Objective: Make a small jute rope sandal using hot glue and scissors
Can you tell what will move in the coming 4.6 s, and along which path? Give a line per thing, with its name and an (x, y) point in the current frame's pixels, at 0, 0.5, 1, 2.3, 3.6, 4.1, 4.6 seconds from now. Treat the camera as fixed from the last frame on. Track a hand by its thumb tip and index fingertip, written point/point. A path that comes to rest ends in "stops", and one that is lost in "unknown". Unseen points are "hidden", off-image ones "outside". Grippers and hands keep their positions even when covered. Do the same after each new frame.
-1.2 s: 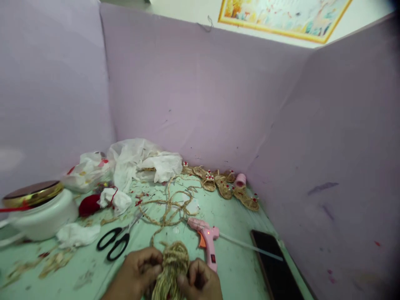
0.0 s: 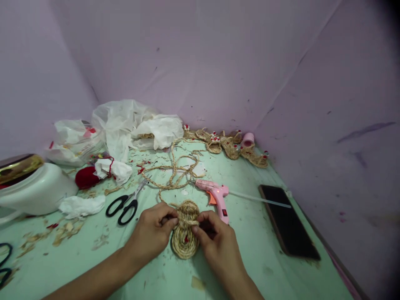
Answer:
left hand: (175, 218)/(178, 222) (176, 216)/(175, 219) (177, 217)/(174, 217) (177, 220)/(175, 218) (180, 220)/(177, 217) (177, 223)/(181, 217) (124, 207)/(125, 206)
right hand: (195, 228)/(196, 226) (193, 225)/(200, 223) (193, 226)/(202, 223) (195, 230)/(201, 213) (205, 227)/(198, 223) (184, 225)/(180, 224) (186, 219)/(186, 223)

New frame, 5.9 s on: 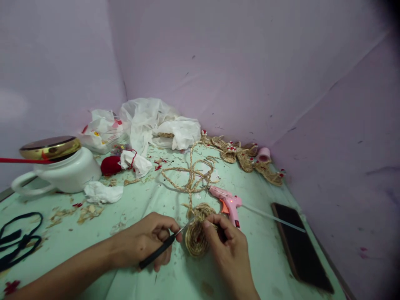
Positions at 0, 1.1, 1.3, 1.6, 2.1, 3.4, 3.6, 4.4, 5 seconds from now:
small jute rope sandal in progress: (199, 231) (197, 231) (196, 230) (196, 231) (199, 230) (191, 245) (189, 247) (192, 251) (196, 252)
black-handled scissors: (164, 247) (172, 243) (172, 241) (161, 211) (151, 182) (136, 189) stops
left hand: (168, 259)/(180, 244) (167, 253)/(175, 251) (167, 251)/(173, 250) unknown
right hand: (206, 222)/(203, 230) (201, 229)/(199, 240) (202, 228)/(200, 240) (201, 230)/(199, 239) (208, 222)/(205, 232) (212, 227)/(207, 220) (195, 242)/(192, 237) (188, 248)/(185, 246) (189, 247)/(190, 250)

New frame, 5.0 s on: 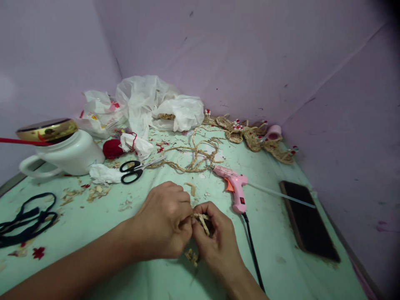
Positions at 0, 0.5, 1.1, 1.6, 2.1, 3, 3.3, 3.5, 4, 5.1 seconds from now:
small jute rope sandal in progress: (199, 224) (199, 223) (197, 223) (199, 221) (190, 227) (199, 208) (202, 205) (206, 201) (209, 199) (209, 199)
black-handled scissors: (138, 169) (138, 169) (138, 169) (138, 169) (138, 169) (138, 168) (141, 172) (145, 173) (181, 227) (185, 221)
left hand: (187, 220)/(184, 227) (189, 218)/(190, 225) (183, 218)/(183, 226) (188, 214)/(189, 221) (184, 213)/(188, 220) (124, 171)/(133, 169) (131, 174)/(141, 169) (155, 173)/(154, 160) (193, 233)/(194, 231) (181, 214)/(201, 229)
right hand: (193, 221)/(194, 223) (195, 222)/(196, 223) (191, 221)/(190, 221) (192, 219)/(193, 218) (195, 215)/(200, 199) (207, 201)/(209, 195) (211, 198)/(213, 193) (215, 197)/(217, 193) (218, 195)/(218, 192) (219, 196)/(220, 193)

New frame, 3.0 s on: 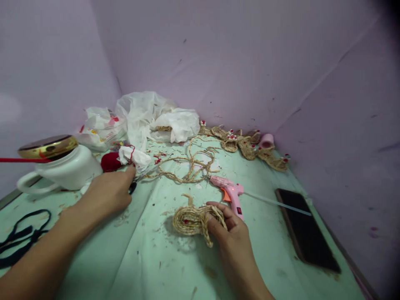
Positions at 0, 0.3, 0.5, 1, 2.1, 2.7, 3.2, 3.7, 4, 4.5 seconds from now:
small jute rope sandal in progress: (197, 221) (200, 217) (204, 213) (206, 210) stops
black-handled scissors: (136, 181) (140, 185) (143, 186) (180, 241) (184, 235) (183, 235) (192, 244) (183, 231) (182, 229) (181, 228)
left hand: (122, 184)/(131, 182) (129, 188)/(139, 182) (153, 186)/(152, 173) (190, 247)/(192, 245) (179, 228)/(198, 243) (175, 230)/(195, 244) (190, 256)/(196, 245) (177, 222)/(197, 237) (177, 224)/(198, 237) (177, 219)/(193, 235)
right hand: (205, 213)/(207, 207) (208, 209)/(210, 205) (212, 208)/(214, 204) (215, 206)/(216, 203) (216, 207)/(217, 204) (216, 212)/(214, 209) (215, 208)/(217, 207) (218, 205)/(220, 205) (215, 205)/(217, 205) (215, 209)/(215, 207)

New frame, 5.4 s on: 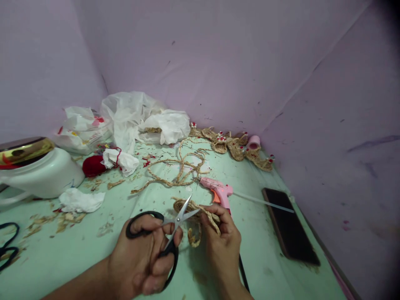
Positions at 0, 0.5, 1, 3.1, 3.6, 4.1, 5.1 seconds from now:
black-handled scissors: (165, 232) (183, 250) (164, 230) (165, 240) (165, 236) (165, 243) (167, 228)
left hand: (167, 230)/(180, 246) (174, 268)/(180, 253) (163, 221)/(179, 242) (168, 231)/(182, 258) (168, 228)/(181, 247) (170, 241)/(182, 252) (166, 215)/(179, 230)
right hand: (202, 213)/(203, 212) (199, 212)/(203, 210) (201, 215)/(203, 213) (203, 213)/(205, 211) (201, 215)/(203, 213) (198, 220)/(200, 221) (197, 211)/(201, 213)

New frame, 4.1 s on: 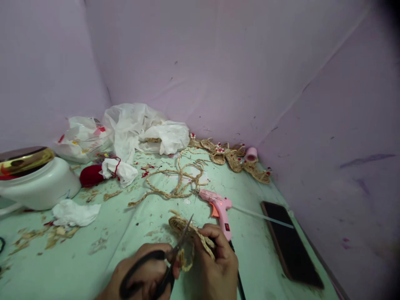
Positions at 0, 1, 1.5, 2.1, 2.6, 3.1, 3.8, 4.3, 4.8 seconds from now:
small jute rope sandal in progress: (191, 234) (188, 232) (187, 234) (185, 238) (182, 239) (180, 244) (177, 247) (178, 256) (177, 257)
black-handled scissors: (161, 262) (164, 246) (169, 258) (158, 244) (123, 197) (116, 205) stops
left hand: (167, 260)/(179, 273) (163, 230)/(177, 248) (170, 256)/(181, 267) (164, 235)/(168, 261) (125, 201)/(120, 200) (176, 239)/(180, 244) (175, 238)/(178, 237) (177, 241)/(178, 243) (177, 245)/(179, 247)
right hand: (196, 236)/(198, 237) (196, 226)/(200, 228) (194, 230)/(198, 236) (194, 230)/(198, 230) (191, 229)/(196, 226) (186, 244)/(193, 225) (193, 256)/(179, 238) (191, 248)/(191, 255) (188, 246)/(185, 250)

